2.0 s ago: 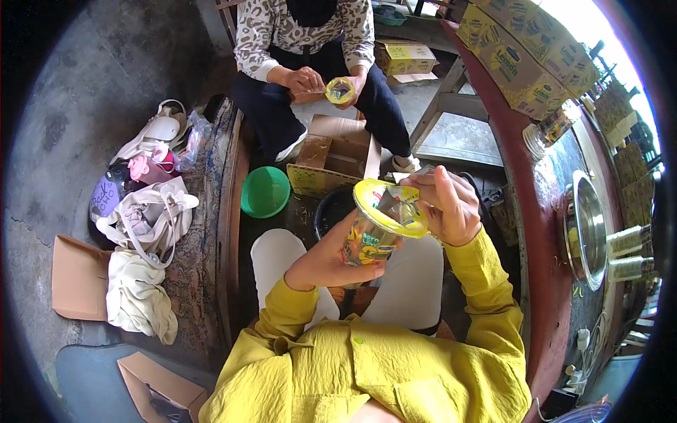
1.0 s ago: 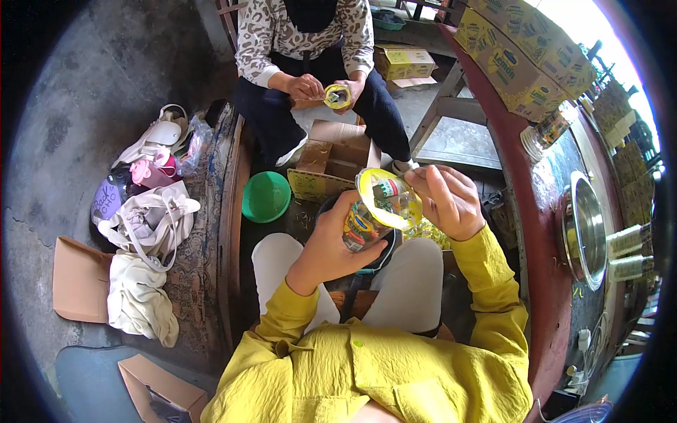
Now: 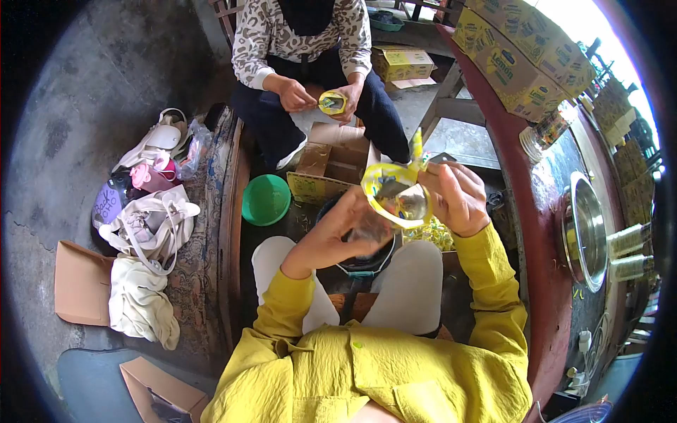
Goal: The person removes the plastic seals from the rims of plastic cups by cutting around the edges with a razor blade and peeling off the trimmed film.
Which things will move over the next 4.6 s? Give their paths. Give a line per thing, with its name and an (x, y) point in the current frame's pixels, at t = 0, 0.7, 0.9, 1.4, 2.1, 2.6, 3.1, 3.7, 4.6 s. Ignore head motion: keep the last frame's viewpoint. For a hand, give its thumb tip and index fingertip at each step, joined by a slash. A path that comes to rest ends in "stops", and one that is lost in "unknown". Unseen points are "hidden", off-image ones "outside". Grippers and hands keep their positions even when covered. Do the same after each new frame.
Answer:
clear printed plastic cup with yellow rim: (386, 206) (384, 234) (384, 237) (378, 242) (392, 220) (392, 229) (393, 233) (386, 231) (386, 255)
metal razor blade: (432, 164) (401, 211) (402, 217) (403, 219) (416, 203) (432, 191) (431, 195) (433, 161) (454, 188)
yellow plastic seal film: (415, 159) (388, 191) (394, 184) (393, 204) (405, 179) (412, 194) (413, 202) (424, 167) hidden
left hand: (381, 248)/(382, 191) (387, 286)/(393, 251) (382, 292)/(393, 262) (365, 302)/(400, 272) (397, 259)/(388, 200) (395, 266)/(394, 207) (391, 281)/(403, 225) (388, 278)/(395, 226) (388, 283)/(395, 229)
right hand: (426, 183)/(433, 164) (417, 208)/(426, 192) (418, 214)/(423, 193) (419, 222)/(413, 194) (432, 205)/(435, 176) (427, 209)/(427, 189) (425, 225)/(413, 205) (441, 171)/(440, 160) (460, 196)/(457, 175)

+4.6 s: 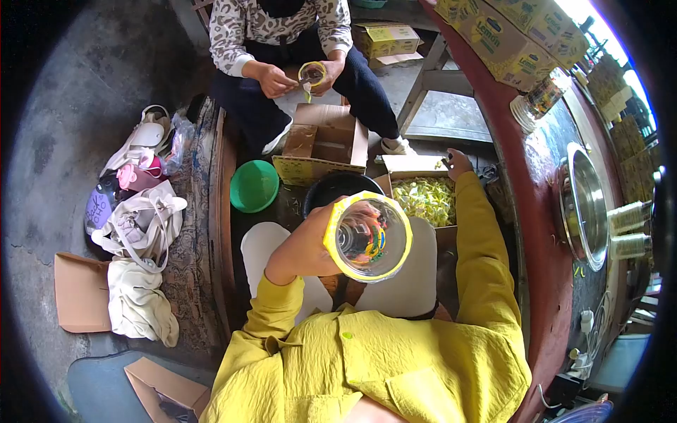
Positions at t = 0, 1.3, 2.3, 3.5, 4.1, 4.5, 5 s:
clear printed plastic cup with yellow rim: (366, 236) (310, 192) (320, 202) (337, 223) (334, 206) stops
metal razor blade: (445, 162) (357, 191) (365, 197) (374, 186) (385, 184) (383, 197) (382, 201)
left hand: (369, 266)/(374, 207) (341, 216)/(300, 167) (357, 224)/(305, 170) (360, 262)/(346, 194) (362, 242)/(322, 175) (358, 236)/(324, 175) (365, 236)/(329, 179)
right hand: (452, 170)/(447, 149) (356, 203)/(365, 191) (359, 206)/(365, 201) (376, 201)/(380, 189) (383, 199)/(391, 189) (379, 207)/(385, 203) (374, 214)/(384, 207)

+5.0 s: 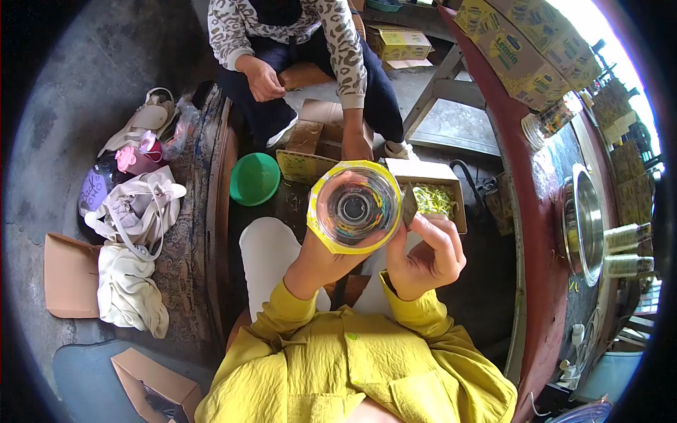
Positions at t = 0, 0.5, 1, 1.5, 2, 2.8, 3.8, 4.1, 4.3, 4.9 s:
clear printed plastic cup with yellow rim: (354, 207) (356, 214) (361, 230) (362, 224) (355, 205) (359, 210) (360, 222) (362, 223) (365, 231) (360, 217)
left hand: (383, 239)/(352, 178) (379, 241)/(361, 185) (371, 269)/(376, 208) (384, 260)/(368, 188) (382, 241)/(354, 174) (382, 250)/(359, 176) (380, 266)/(372, 197) (383, 262)/(377, 196) (381, 274)/(383, 209) (388, 255)/(354, 175)
right hand: (398, 217)/(411, 212) (399, 210)/(412, 204) (405, 212)/(412, 204) (405, 206)/(414, 195) (400, 215)/(414, 212) (402, 220)/(416, 214) (407, 217)/(417, 207) (406, 217)/(417, 203) (405, 219)/(416, 205) (405, 213)/(416, 199)

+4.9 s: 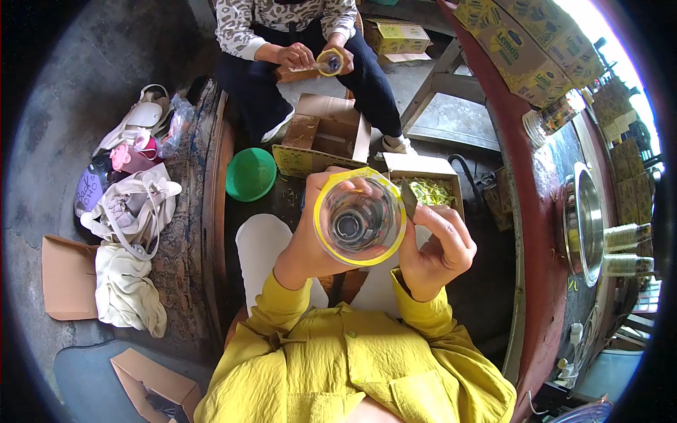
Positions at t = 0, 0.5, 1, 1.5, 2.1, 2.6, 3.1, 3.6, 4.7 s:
clear printed plastic cup with yellow rim: (358, 218) (359, 211) (371, 226) (369, 235) (370, 221) (369, 217) (358, 211) (368, 221) (361, 206)
metal razor blade: (408, 199) (409, 202) (419, 200) (412, 207) (422, 202) (417, 203) (408, 198) (408, 193) (416, 207)
left hand: (386, 257)/(351, 175) (384, 238)/(359, 174) (384, 253)/(379, 191) (377, 266)/(389, 205) (386, 259)/(366, 187) (388, 245)/(371, 186) (378, 233)/(363, 181) (381, 249)/(374, 189) (386, 244)/(358, 173)

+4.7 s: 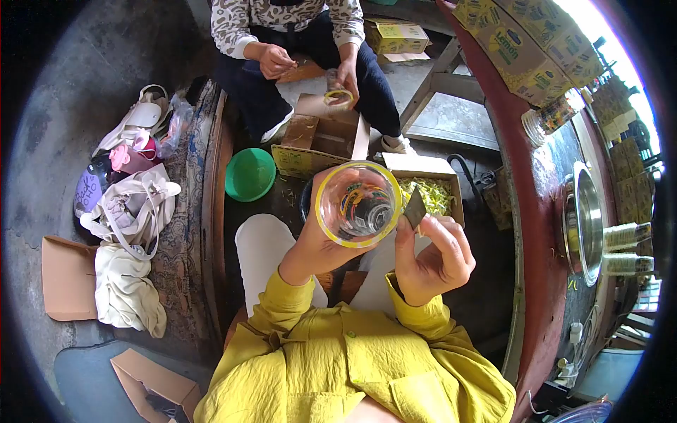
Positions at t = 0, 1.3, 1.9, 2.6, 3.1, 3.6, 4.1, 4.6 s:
clear printed plastic cup with yellow rim: (360, 206) (370, 226) (363, 219) (367, 221) (369, 225) (365, 222) stops
left hand: (385, 244)/(356, 173) (384, 261)/(369, 190) (383, 248)/(370, 186) (385, 260)/(369, 187) (381, 267)/(370, 191) (385, 261)/(371, 189) (379, 262)/(369, 191) (383, 261)/(375, 187)

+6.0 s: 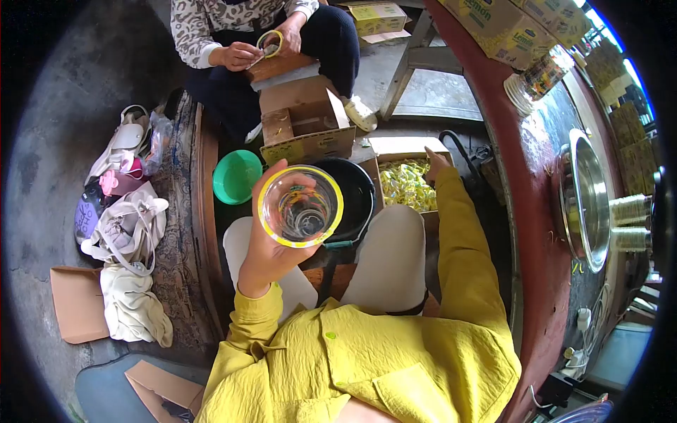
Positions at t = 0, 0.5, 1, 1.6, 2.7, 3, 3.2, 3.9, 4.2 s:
clear printed plastic cup with yellow rim: (301, 207) (306, 205) (290, 192) (311, 141) (321, 173) (333, 136) (381, 55) (567, 49) (551, 71)
metal razor blade: (427, 154) (421, 154) (411, 154) (365, 193) (367, 192) (368, 192) (369, 191) (375, 181) (375, 181)
left hand: (326, 240)/(283, 163) (328, 236)/(291, 169) (312, 227)/(276, 170) (325, 160)/(299, 118) (326, 173)/(306, 153) (345, 132)/(323, 106) (399, 46)/(378, 15) (588, 56)/(569, 15) (570, 83)/(552, 43)
right hand: (428, 180)/(426, 147) (427, 178)/(436, 146) (413, 160)/(430, 133) (369, 185)/(378, 172) (372, 181)/(380, 169) stops

